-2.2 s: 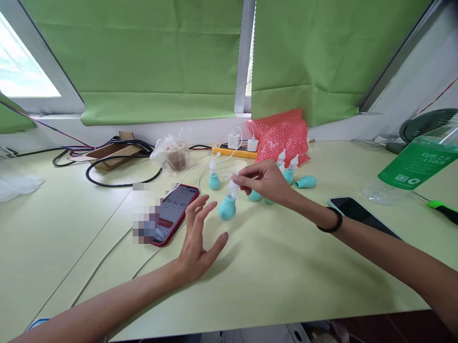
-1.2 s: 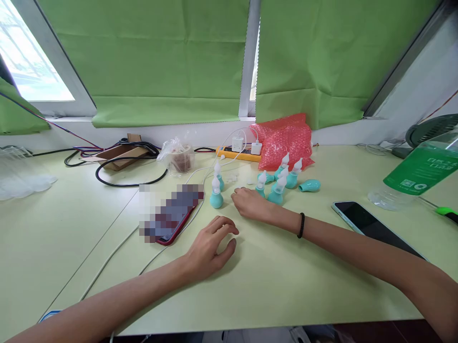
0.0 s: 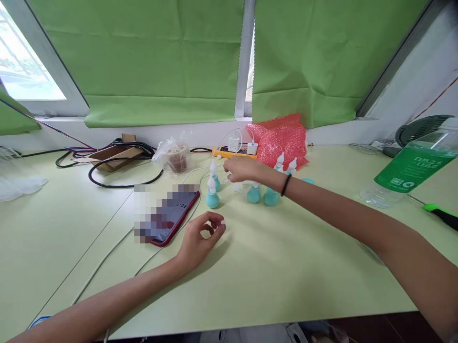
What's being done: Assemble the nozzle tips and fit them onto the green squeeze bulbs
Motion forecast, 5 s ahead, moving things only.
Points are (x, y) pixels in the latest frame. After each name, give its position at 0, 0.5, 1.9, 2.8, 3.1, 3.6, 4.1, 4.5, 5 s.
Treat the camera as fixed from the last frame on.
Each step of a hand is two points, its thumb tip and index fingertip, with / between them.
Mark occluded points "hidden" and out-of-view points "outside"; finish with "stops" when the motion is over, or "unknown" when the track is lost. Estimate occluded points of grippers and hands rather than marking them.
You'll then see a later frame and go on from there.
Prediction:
green squeeze bulb with nozzle: (213, 197) (213, 197) (213, 197) (213, 197) (213, 197) (192, 220) (210, 180) (210, 196) (212, 196)
green squeeze bulb with nozzle: (215, 179) (215, 179) (199, 197) (208, 182) (215, 179) stops
small white plastic cap: (223, 222) (225, 225) (224, 228) (225, 230) (226, 232) (229, 236) (228, 237) (225, 230) (222, 226)
left hand: (223, 225)/(224, 225) (225, 229)/(226, 228) (224, 232)/(226, 232) (223, 234)/(226, 234) (223, 235)/(226, 234) (224, 240)/(229, 240) (225, 241)/(230, 241) (223, 234)/(227, 232) (226, 227)/(226, 227)
right hand: (234, 177)/(229, 174) (227, 183)/(227, 180) (209, 195)/(192, 192) (217, 192)/(211, 182) (217, 187)/(215, 164) (207, 214)/(190, 214) (208, 193)/(213, 183) (213, 201)/(215, 186) (235, 225)/(231, 217)

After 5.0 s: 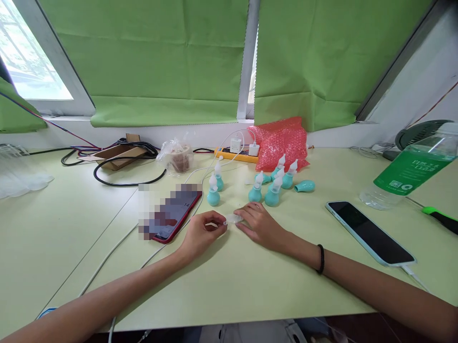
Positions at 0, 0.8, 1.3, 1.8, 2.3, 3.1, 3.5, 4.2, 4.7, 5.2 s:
clear plastic nozzle connector: (233, 218) (240, 219) (241, 222) (241, 221) (241, 219) (240, 223) (242, 221) (240, 222) (244, 226) (241, 223)
left hand: (228, 225)/(228, 226) (227, 224)/(229, 223) (230, 226)/(235, 221) (230, 228)/(236, 222) (230, 227)/(236, 223) (228, 228)/(232, 229) (231, 227)/(235, 226) (231, 227)/(234, 224) (230, 230)/(241, 225) (236, 236)/(239, 222)
right hand: (237, 224)/(233, 216) (239, 227)/(233, 219) (238, 232)/(237, 222) (237, 230)/(237, 224) (237, 228)/(235, 221) (237, 234)/(234, 226) (237, 228)/(235, 223) (237, 224)/(238, 222) (238, 219)/(241, 223) (241, 220)/(247, 227)

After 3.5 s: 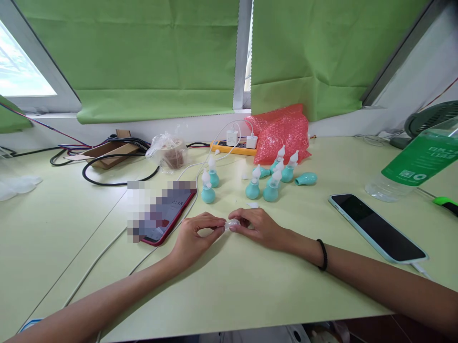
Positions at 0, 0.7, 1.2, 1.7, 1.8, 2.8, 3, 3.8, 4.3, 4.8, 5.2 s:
clear plastic nozzle connector: (233, 225) (231, 225) (236, 229) (232, 227) (230, 225) (224, 226) (224, 226) (224, 227) (223, 226) (219, 227) (218, 223)
left hand: (224, 228)/(230, 227) (224, 228)/(229, 224) (224, 231)/(236, 226) (231, 237)/(234, 222) (230, 234)/(233, 221) (228, 233)/(228, 219) (228, 233)/(229, 222) (228, 235)/(228, 220) (228, 234)/(229, 220) (226, 234)/(221, 229) (226, 230)/(221, 223)
right hand: (231, 228)/(230, 223) (231, 224)/(233, 222) (233, 219)/(237, 223) (235, 221)/(242, 228) (235, 223)/(245, 230) (234, 231)/(230, 220) (234, 230)/(230, 224) (235, 232)/(233, 227) (235, 232)/(231, 225) (247, 222)/(241, 213) (311, 173)/(309, 164)

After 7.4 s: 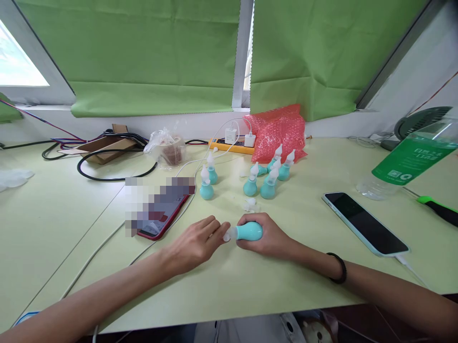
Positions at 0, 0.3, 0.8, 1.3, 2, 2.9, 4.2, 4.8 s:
green squeeze bulb: (250, 232) (248, 235) (247, 241) (225, 223) (212, 232) (209, 226) (213, 243) (212, 239)
clear plastic nozzle connector: (230, 233) (230, 238) (227, 240) (207, 206) (216, 211) (225, 217) (228, 236) (230, 239)
white silicone nozzle tip: (251, 201) (251, 201) (251, 201) (251, 201) (252, 203) (249, 206) (237, 231) (237, 234)
left hand: (225, 237)/(232, 229) (227, 243)/(232, 234) (234, 244)/(233, 251) (212, 203)/(217, 207) (214, 209)/(228, 213) (226, 226)/(228, 219) (228, 243)/(231, 227) (229, 244)/(231, 231)
right hand: (241, 243)/(240, 235) (240, 245)/(241, 240) (240, 244)/(235, 238) (249, 209)/(249, 199) (251, 206)/(248, 203) (251, 210)/(244, 208) (243, 239)/(241, 230) (242, 242)/(241, 234)

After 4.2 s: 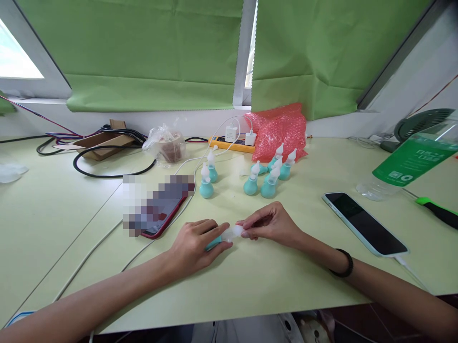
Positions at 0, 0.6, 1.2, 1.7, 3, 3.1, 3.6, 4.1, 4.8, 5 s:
green squeeze bulb: (213, 243) (212, 238) (211, 236) (210, 243) (228, 169) stops
green squeeze bulb: (263, 169) (263, 169) (263, 169) (263, 169) (263, 169) (263, 169) (263, 169) (253, 161) (239, 214) (235, 203)
clear plastic nozzle connector: (228, 235) (229, 238) (228, 231) (228, 230) (229, 158) stops
white silicone nozzle tip: (238, 231) (237, 234) (239, 229) (240, 225) (230, 151) stops
clear plastic nozzle connector: (272, 221) (272, 221) (272, 221) (272, 221) (272, 221) (272, 221) (272, 221) (272, 221) (258, 219) (254, 218)
left hand: (229, 243)/(231, 226) (230, 244)/(232, 231) (234, 240)/(237, 237) (232, 237)/(231, 250) (220, 226)/(227, 225) (219, 228)/(228, 226) (233, 208)/(242, 206) (237, 213)/(248, 216) (227, 210)/(226, 207) (227, 210)/(226, 206)
right hand: (244, 239)/(242, 229) (243, 242)/(242, 235) (242, 230)/(238, 219) (242, 236)/(235, 223) (235, 165)/(240, 159) (238, 170)/(241, 164) (246, 173)/(241, 167) (255, 168)/(249, 161) (242, 225)/(230, 219) (250, 213)/(244, 195)

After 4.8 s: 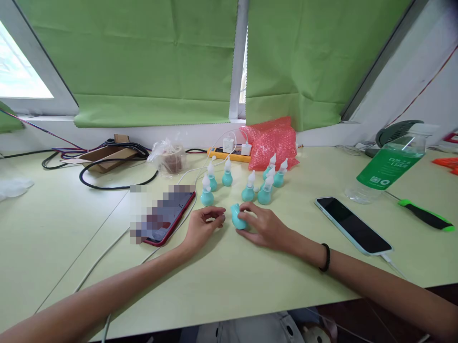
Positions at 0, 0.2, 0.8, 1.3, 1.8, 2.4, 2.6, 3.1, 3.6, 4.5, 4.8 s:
green squeeze bulb: (239, 218) (235, 209) stops
clear plastic nozzle connector: (256, 223) (252, 223) (240, 221) (241, 223) (240, 223) (241, 223) (241, 225) (243, 223) (246, 227) (239, 229) (236, 225)
left hand: (228, 216)/(227, 213) (228, 216)/(226, 213) (234, 228)/(233, 225) (233, 225)/(232, 221) (234, 228)/(234, 221) (232, 226)/(236, 218) (233, 226)/(236, 219) (236, 229)/(239, 222) (233, 228)/(236, 214) (242, 237)/(243, 227) (239, 234)/(238, 224)
right hand: (242, 230)/(231, 225) (248, 218)/(242, 202) (244, 229)/(239, 220) (241, 226)/(236, 220) (241, 226)/(237, 220) (242, 226)/(239, 219) (242, 227)/(239, 220) (243, 227)/(241, 220) (243, 235)/(247, 226) (246, 233)/(241, 231) (245, 234)/(241, 226)

